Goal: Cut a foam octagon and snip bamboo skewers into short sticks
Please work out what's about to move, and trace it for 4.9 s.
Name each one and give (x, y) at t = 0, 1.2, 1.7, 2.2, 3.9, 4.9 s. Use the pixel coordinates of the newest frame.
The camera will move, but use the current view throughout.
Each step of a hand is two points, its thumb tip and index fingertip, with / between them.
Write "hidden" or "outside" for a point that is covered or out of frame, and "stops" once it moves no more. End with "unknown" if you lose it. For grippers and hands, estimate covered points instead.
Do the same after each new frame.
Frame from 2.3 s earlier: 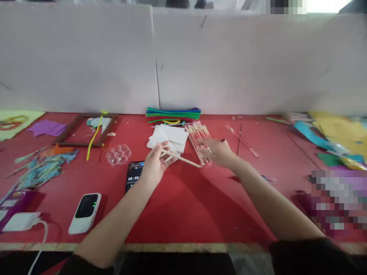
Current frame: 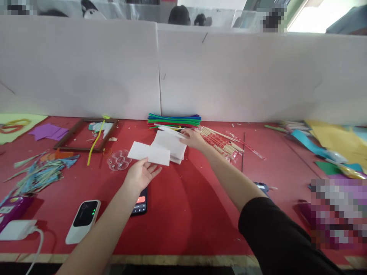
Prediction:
large white foam sheet: (172, 143) (183, 178) (189, 185) stops
narrow white foam sheet: (149, 154) (152, 140) (173, 144) (171, 142) (169, 139) (169, 139)
left hand: (150, 160)/(149, 155) (154, 143)/(154, 139) (168, 153)/(162, 144) (164, 161)/(158, 136) (179, 195)/(181, 175) (176, 188)/(178, 177)
right hand: (180, 140)/(180, 133) (195, 194)/(188, 169) (188, 166)/(186, 152) (178, 166)/(181, 143) unknown

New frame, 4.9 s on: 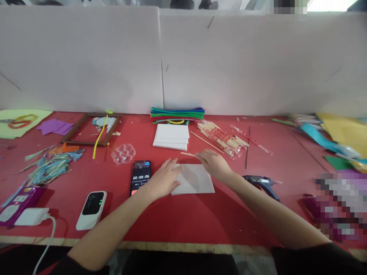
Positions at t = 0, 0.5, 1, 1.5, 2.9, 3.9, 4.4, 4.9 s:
large white foam sheet: (192, 179) (191, 178) (187, 162) (184, 158) (187, 174) (189, 176) (156, 160) (156, 164)
bamboo skewer: (198, 156) (204, 163) (219, 154) stops
scissors with yellow and red handles: (175, 122) (175, 122) (175, 122) (175, 122) (172, 98) (181, 139) (218, 196) (212, 198)
left hand: (178, 182)/(181, 171) (183, 192)/(180, 158) (183, 182)/(172, 152) (188, 169)/(169, 155) (174, 164)/(177, 165) (174, 159)/(176, 160) (138, 155)/(138, 149) (142, 158)/(141, 152)
right hand: (199, 156)/(195, 156) (200, 165)/(195, 165) (216, 154)/(211, 154) (192, 159)/(189, 158) (191, 93)/(187, 102) (193, 179)/(185, 186) (214, 204)/(218, 213) (206, 204)/(219, 218)

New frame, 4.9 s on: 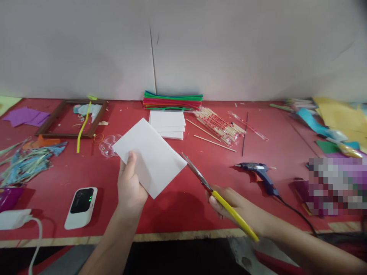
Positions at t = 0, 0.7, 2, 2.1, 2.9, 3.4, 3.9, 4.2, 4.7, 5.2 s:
large white foam sheet: (150, 157) (153, 160) (157, 163) (157, 163) (164, 167) (164, 168) (168, 170) stops
scissors with yellow and red handles: (212, 192) (213, 194) (212, 195) (211, 195) (212, 195) (213, 196) (216, 199) stops
left hand: (132, 150)/(132, 144) (138, 152)/(138, 147) (143, 154)/(141, 148) (142, 154)/(141, 149) (149, 159)/(146, 153) (149, 160)/(146, 153) (150, 165)/(147, 156) (150, 173)/(151, 162) (150, 173)/(151, 164) (153, 171)/(148, 159)
right hand: (206, 197)/(218, 209) (207, 203)/(219, 211) (202, 202)/(220, 210) (202, 202)/(220, 210) (202, 202)/(220, 208) (203, 203)/(221, 207) (204, 205)/(221, 204) (207, 205)/(221, 201) (208, 201)/(221, 200) (205, 204)/(220, 204)

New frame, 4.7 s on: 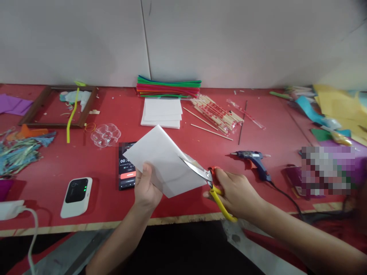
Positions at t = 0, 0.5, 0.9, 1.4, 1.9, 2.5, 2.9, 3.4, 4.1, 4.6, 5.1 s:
large white foam sheet: (164, 161) (166, 161) (171, 165) (172, 167) (172, 168) (168, 167) (167, 167) (166, 167) (168, 167) (166, 168) (171, 168)
left hand: (145, 162)/(146, 153) (147, 159)/(142, 147) (154, 159)/(144, 142) (156, 161)/(148, 144) (156, 160)/(148, 144) (149, 158)/(140, 142) (149, 160)/(140, 143) (148, 160)/(140, 145) (150, 164)/(147, 146) (149, 169)/(144, 149) unknown
right hand: (203, 188)/(217, 186) (201, 191)/(216, 190) (211, 196)/(212, 193) (209, 192)/(213, 194) (207, 194)/(211, 197) (204, 193)/(207, 194) (206, 193)/(211, 195) (205, 192)/(211, 194) (205, 192)/(209, 190) (205, 185)/(216, 186) (217, 174)/(222, 178)

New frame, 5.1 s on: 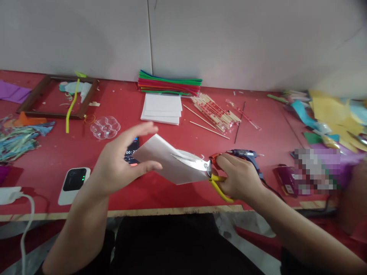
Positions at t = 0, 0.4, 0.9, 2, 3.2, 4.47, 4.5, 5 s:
large white foam sheet: (169, 161) (170, 162) (165, 158) (176, 171) (177, 174) (176, 167) stops
scissors with yellow and red handles: (212, 171) (217, 172) (222, 169) (210, 156) stops
thin white foam sliver: hidden hidden (190, 146) (184, 154) (205, 134) (137, 117) (135, 112) (125, 101)
right hand: (213, 168)/(218, 172) (222, 169)/(231, 173) (221, 173)/(228, 168) (212, 160)/(217, 160) (200, 138)/(196, 142) (189, 145)/(187, 137) (189, 144)/(187, 138) (182, 96)/(181, 98)

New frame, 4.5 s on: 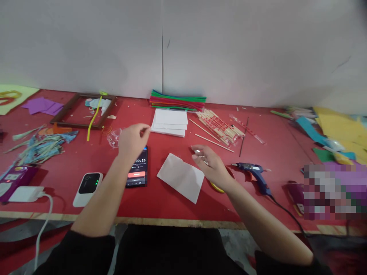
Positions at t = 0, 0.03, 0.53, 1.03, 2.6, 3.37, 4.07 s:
bamboo skewer: (214, 143) (214, 143) (214, 143) (214, 143) hidden (205, 132) (221, 167)
thin white foam sliver: (147, 128) (146, 124) (138, 115) stops
green and black utility knife: hidden hidden (179, 107) hidden (201, 144) (204, 146) (204, 146)
left hand: (150, 129)/(150, 129) (147, 126)/(147, 126) (144, 119)/(143, 115) (170, 138)/(173, 124) (175, 195)/(186, 171) (177, 194)/(181, 178) (185, 185)/(180, 170)
right hand: (193, 156)/(192, 149) (193, 155)/(192, 149) (188, 111)/(186, 113) unknown

